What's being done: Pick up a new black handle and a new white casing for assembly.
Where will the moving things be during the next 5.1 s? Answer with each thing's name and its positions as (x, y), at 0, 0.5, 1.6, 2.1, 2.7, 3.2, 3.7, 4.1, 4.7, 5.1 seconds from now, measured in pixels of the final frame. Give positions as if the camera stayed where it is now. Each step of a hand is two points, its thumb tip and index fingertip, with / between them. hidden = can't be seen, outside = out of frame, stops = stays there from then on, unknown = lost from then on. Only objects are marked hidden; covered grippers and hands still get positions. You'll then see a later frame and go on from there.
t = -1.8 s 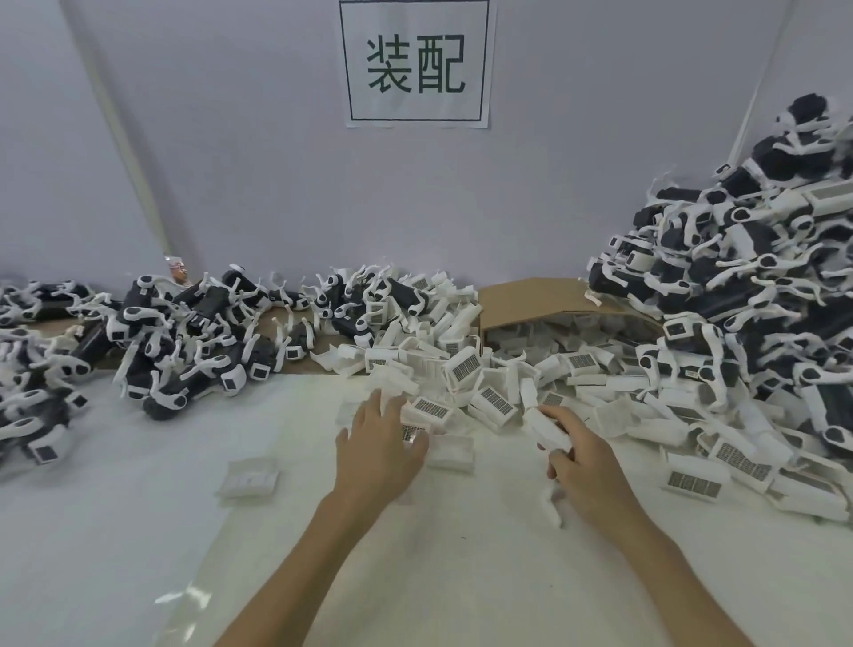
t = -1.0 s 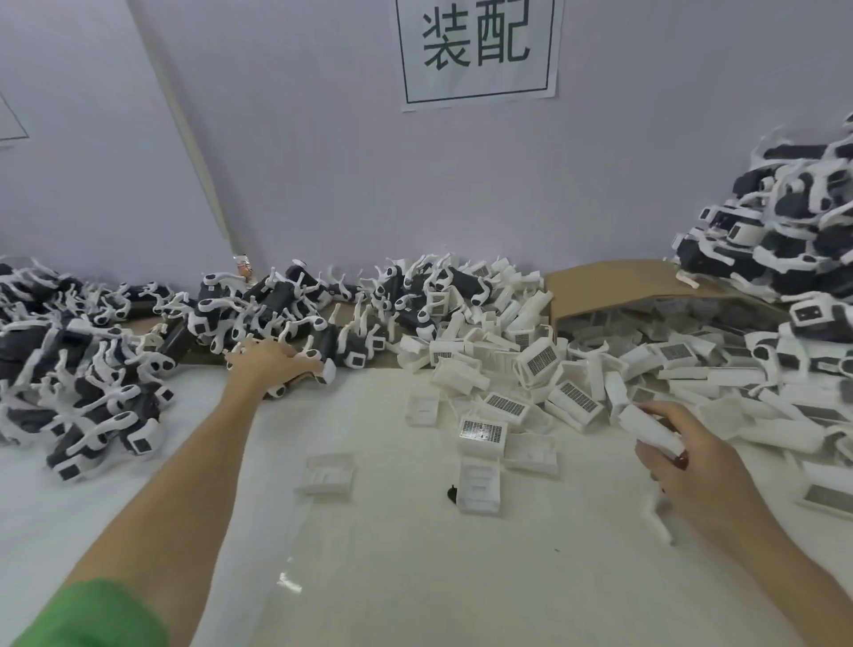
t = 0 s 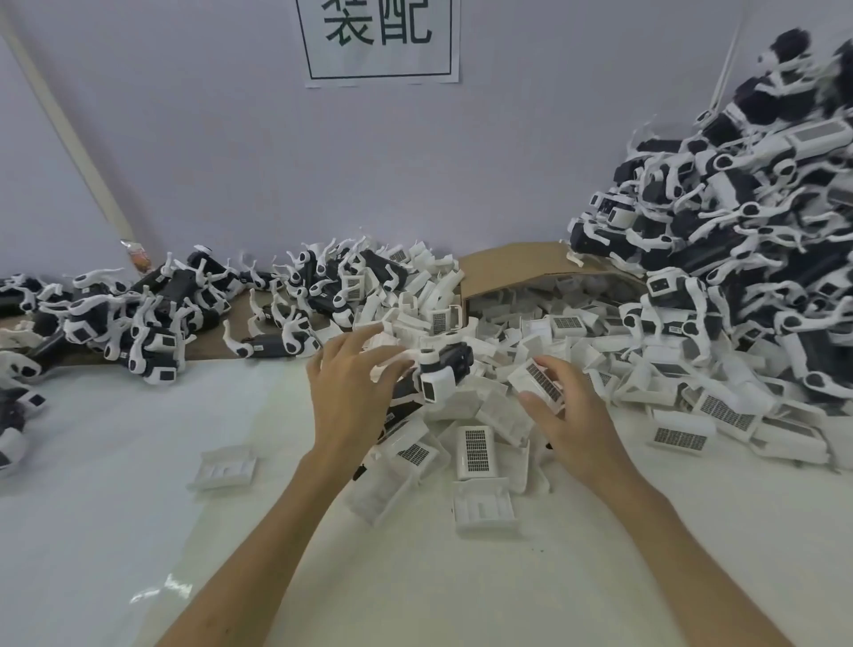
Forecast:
black handle with white arms: (437, 370) (457, 353) (493, 341) (440, 297) (488, 397) (497, 406) (499, 413) (503, 421) (505, 416) (513, 385)
white casing with barcode: (538, 386) (538, 381) (568, 368) (564, 369) (529, 372) (514, 379) (513, 390) (521, 402) (523, 402) (522, 387)
left hand: (403, 356)/(403, 350) (409, 359)/(413, 344) (463, 320)/(469, 327) (401, 300)/(426, 299) (443, 368)/(468, 371) (451, 376)/(473, 377) (451, 376)/(478, 376) (464, 380)/(489, 378) (482, 370)/(503, 375) (524, 396)/(522, 365)
right hand: (523, 391)/(531, 355) (525, 386)/(525, 359) (569, 362)/(562, 346) (562, 362)/(559, 350) (534, 381)/(526, 374) (519, 391)/(515, 383) (525, 385)/(514, 389) (522, 389)/(522, 404) (531, 376)/(487, 383) (529, 382)/(495, 369)

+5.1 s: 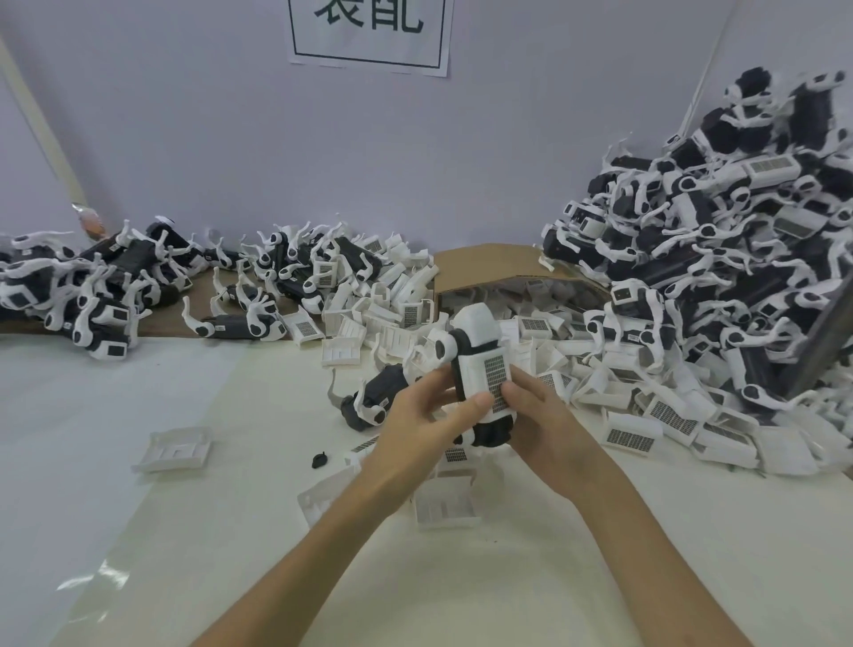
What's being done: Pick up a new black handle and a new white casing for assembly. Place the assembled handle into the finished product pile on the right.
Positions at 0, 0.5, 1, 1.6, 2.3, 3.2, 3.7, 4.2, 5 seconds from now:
black handle with white arms: (480, 376) (472, 380) (471, 382) (478, 403) (651, 88) hidden hidden hidden hidden
white casing with barcode: (488, 382) (477, 384) (477, 390) (479, 410) (658, 78) hidden hidden hidden hidden
black handle with white arms: (378, 394) (378, 394) (378, 394) (378, 394) (392, 375) (426, 371) (441, 363) (441, 369) (481, 365)
white casing with barcode: hidden hidden hidden hidden hidden (484, 415) (492, 397) (517, 395) (497, 387)
left hand: (489, 389)/(489, 360) (486, 392)/(489, 363) (488, 403)/(483, 373) (509, 418)/(497, 384) (381, 372)/(363, 348) (385, 341)/(375, 373) (418, 353)/(377, 370) (400, 348)/(409, 370) (432, 368)/(408, 375)
right hand: (495, 377)/(462, 363) (485, 383)/(461, 372) (485, 379)/(478, 366) (498, 371)/(490, 352) (691, 135)/(670, 142) (455, 430)/(452, 404) (505, 384)/(497, 363) (523, 382)/(516, 356) (502, 382)/(486, 354)

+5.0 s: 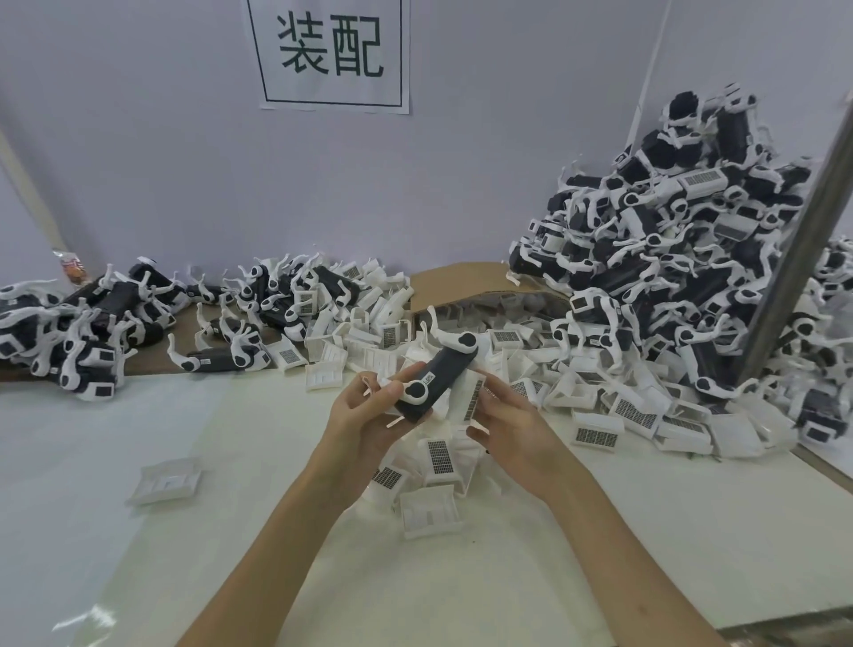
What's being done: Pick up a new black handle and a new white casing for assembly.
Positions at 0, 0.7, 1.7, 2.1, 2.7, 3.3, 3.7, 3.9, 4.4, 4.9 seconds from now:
black handle with white arms: (436, 378) (447, 385) (453, 402) (452, 405) (440, 407) (407, 401) (404, 403) (404, 407) (412, 397) (408, 400)
white casing with barcode: (468, 398) (465, 390) (460, 403) (455, 407) (440, 418) (412, 409) (407, 412) (407, 415) (418, 399) (412, 404)
left hand: (404, 384)/(383, 392) (420, 396)/(388, 403) (469, 432)/(450, 388) (457, 428)/(454, 389) (451, 427)/(440, 391) (412, 382)/(425, 383) (398, 373)/(424, 385) (399, 374)/(424, 390) (393, 378)/(429, 387) (392, 377)/(424, 385)
right hand: (472, 392)/(457, 367) (461, 394)/(441, 375) (460, 385)/(438, 382) (457, 398)/(443, 390) (444, 408)/(455, 369) (405, 429)/(414, 367) (404, 434)/(407, 374) (403, 434)/(404, 377) (422, 414)/(418, 382) (422, 411)/(412, 391)

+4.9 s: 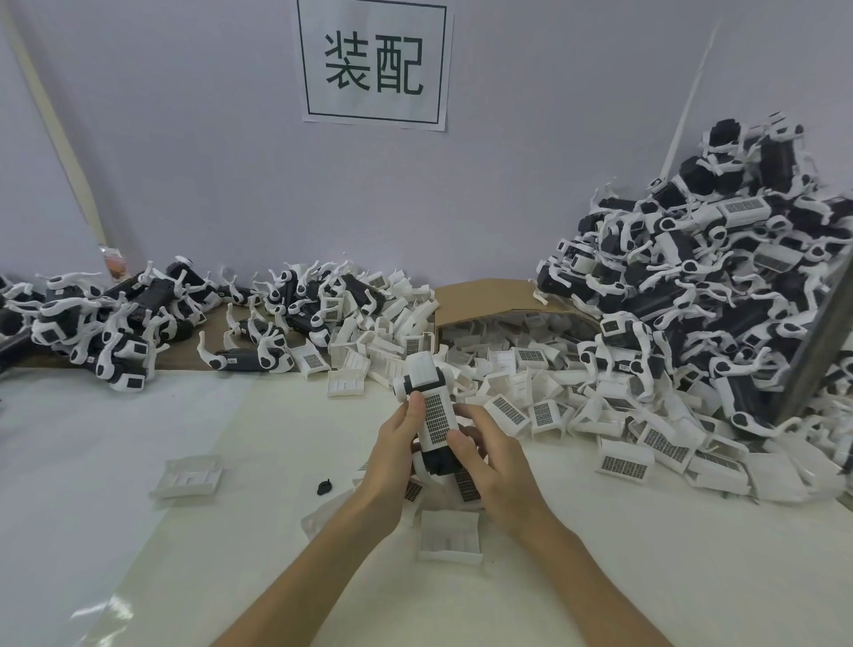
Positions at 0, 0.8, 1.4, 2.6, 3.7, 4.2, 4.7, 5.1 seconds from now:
black handle with white arms: (432, 414) (465, 431) (415, 413) (428, 414) (474, 412) (462, 439) (671, 90) hidden
white casing with barcode: (436, 418) (467, 435) (413, 401) (424, 410) (463, 426) (459, 435) hidden hidden
left hand: (417, 389)/(448, 399) (478, 455)/(473, 416) (396, 383)/(441, 402) (458, 403)/(459, 419) (455, 442)/(469, 393) (403, 398)/(425, 383) (410, 399)/(419, 381) (431, 431)/(414, 405)
right hand: (447, 426)/(437, 405) (480, 406)/(458, 431) (431, 453)/(437, 407) (445, 439)/(454, 374) (482, 406)/(494, 377) (480, 402)/(470, 399) (604, 176)/(599, 160) (453, 440)/(446, 432)

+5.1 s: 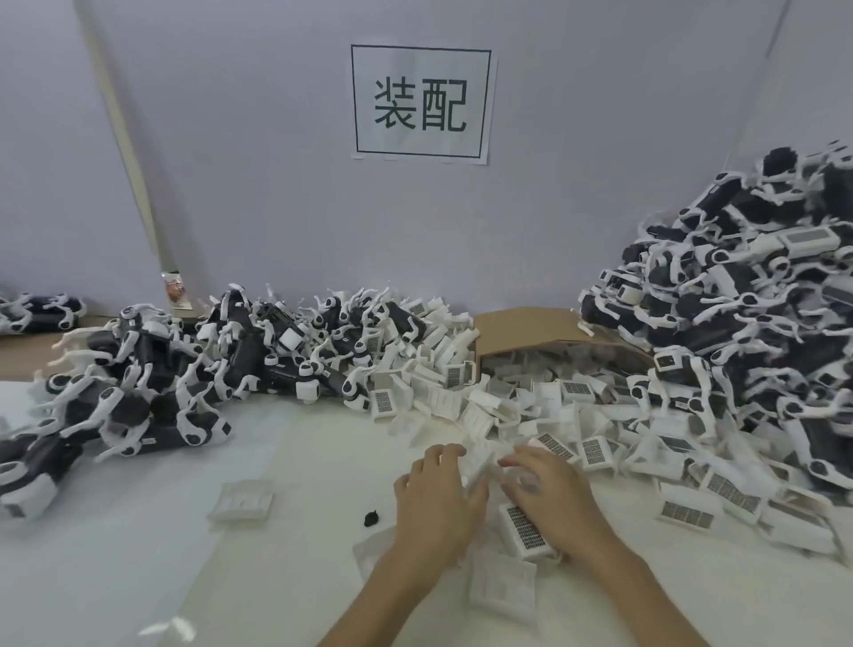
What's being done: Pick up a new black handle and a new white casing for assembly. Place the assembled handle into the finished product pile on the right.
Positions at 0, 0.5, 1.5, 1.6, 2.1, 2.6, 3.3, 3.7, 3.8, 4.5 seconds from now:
black handle with white arms: hidden hidden (362, 413) (366, 411) (444, 409) (459, 430) (493, 448) stops
white casing with barcode: (553, 448) (553, 448) (542, 445) (545, 446) (529, 463) (520, 442) (513, 435) (512, 436) (511, 438) (506, 448)
left hand: (478, 467)/(459, 438) (412, 406)/(392, 369) (354, 428)/(372, 389) (362, 421)/(374, 384) (426, 374)/(434, 384) (448, 424)/(444, 403) (489, 448)/(468, 413) (492, 454)/(473, 418) (492, 454)/(473, 418) (497, 454)/(480, 422)
right hand: (499, 477)/(492, 467) (490, 475)/(493, 474) (524, 450)/(557, 480) (530, 446)/(559, 475) (522, 460)/(527, 445) (532, 443)/(520, 427) (528, 437)/(504, 430) (521, 440)/(497, 442) (520, 442)/(496, 446) (517, 444)/(499, 455)

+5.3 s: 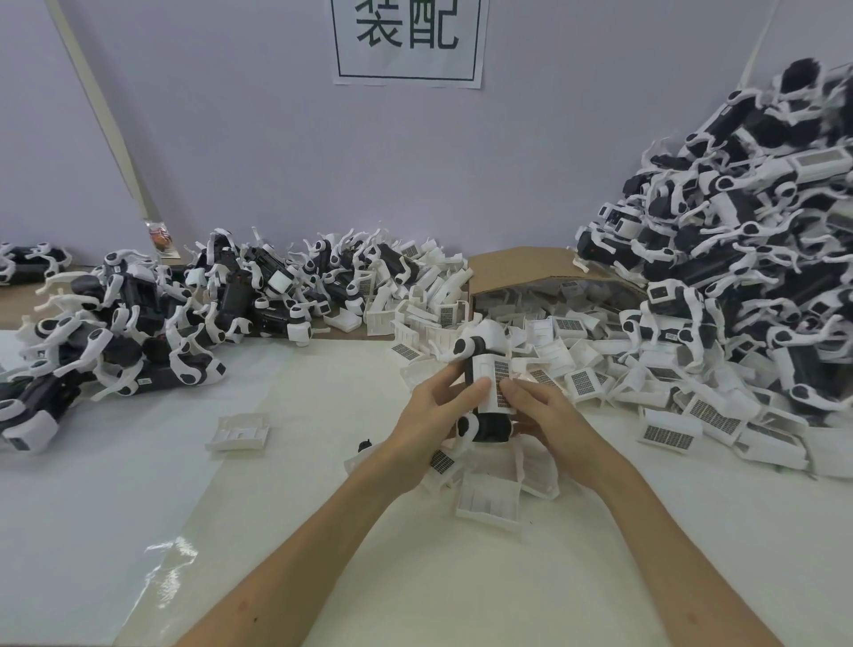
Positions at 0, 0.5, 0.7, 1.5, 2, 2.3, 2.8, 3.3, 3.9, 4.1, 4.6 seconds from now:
black handle with white arms: (486, 384) (494, 388) (483, 381) (498, 403) (527, 398) (526, 364) (701, 75) hidden hidden hidden hidden
white casing with barcode: (494, 383) (498, 385) (486, 379) (499, 412) (532, 389) (538, 357) (703, 58) hidden hidden hidden hidden
left hand: (489, 376)/(493, 349) (501, 394)/(505, 361) (497, 389)/(494, 359) (519, 426)/(507, 380) (485, 377)/(487, 369) (431, 355)/(443, 349) (402, 349)/(426, 349) (422, 354)/(441, 359) (452, 376)/(463, 386) (420, 360)/(431, 368) (62, 438)/outside
right hand: (502, 378)/(477, 388) (504, 380)/(479, 386) (491, 372)/(491, 405) (515, 370)/(502, 365) (547, 347)/(536, 367) (568, 343)/(546, 348) (763, 115)/(709, 143) (522, 372)/(510, 363) (493, 414)/(498, 417) (493, 414)/(496, 418) (491, 420)/(493, 424)

